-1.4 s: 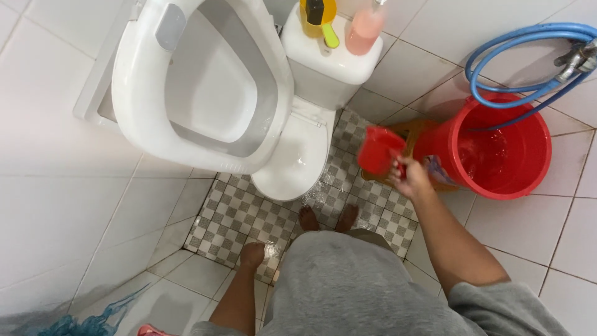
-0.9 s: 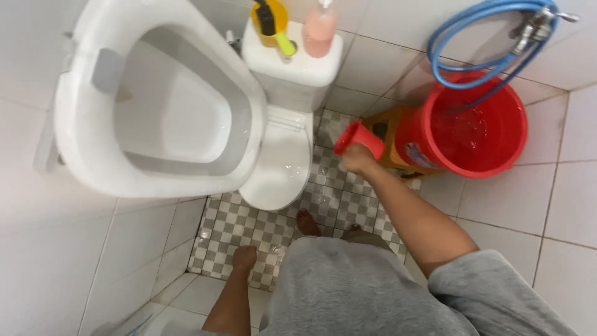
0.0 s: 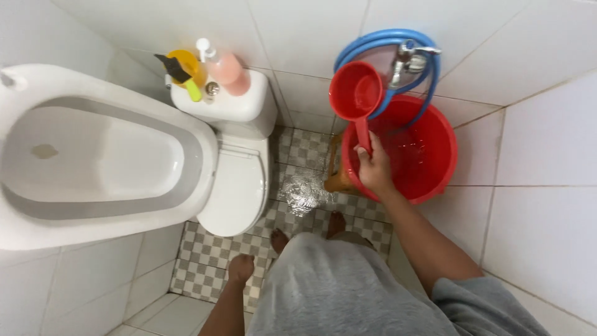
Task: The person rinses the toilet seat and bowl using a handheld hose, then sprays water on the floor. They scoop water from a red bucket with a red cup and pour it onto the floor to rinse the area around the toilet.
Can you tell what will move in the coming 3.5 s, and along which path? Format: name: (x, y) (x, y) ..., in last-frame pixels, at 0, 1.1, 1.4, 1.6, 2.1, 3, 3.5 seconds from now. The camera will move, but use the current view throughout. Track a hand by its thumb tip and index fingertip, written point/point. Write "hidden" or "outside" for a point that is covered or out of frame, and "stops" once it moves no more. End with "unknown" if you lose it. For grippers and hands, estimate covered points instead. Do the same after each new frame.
chrome faucet lever: (426, 50) (422, 61) (405, 60) (397, 69) hidden hidden hidden
left hand: (253, 254)/(251, 267) (227, 235)/(235, 230) (184, 252)/(195, 246) (154, 271)/(172, 270) (142, 307)/(164, 320) (167, 309)/(167, 315) (152, 305)/(161, 297)
right hand: (360, 147)/(361, 133) (414, 74)/(433, 60) (388, 77)/(401, 76) (347, 114)/(338, 97) (236, 242)/(234, 250) (202, 209)/(201, 221) (197, 233)/(201, 237)

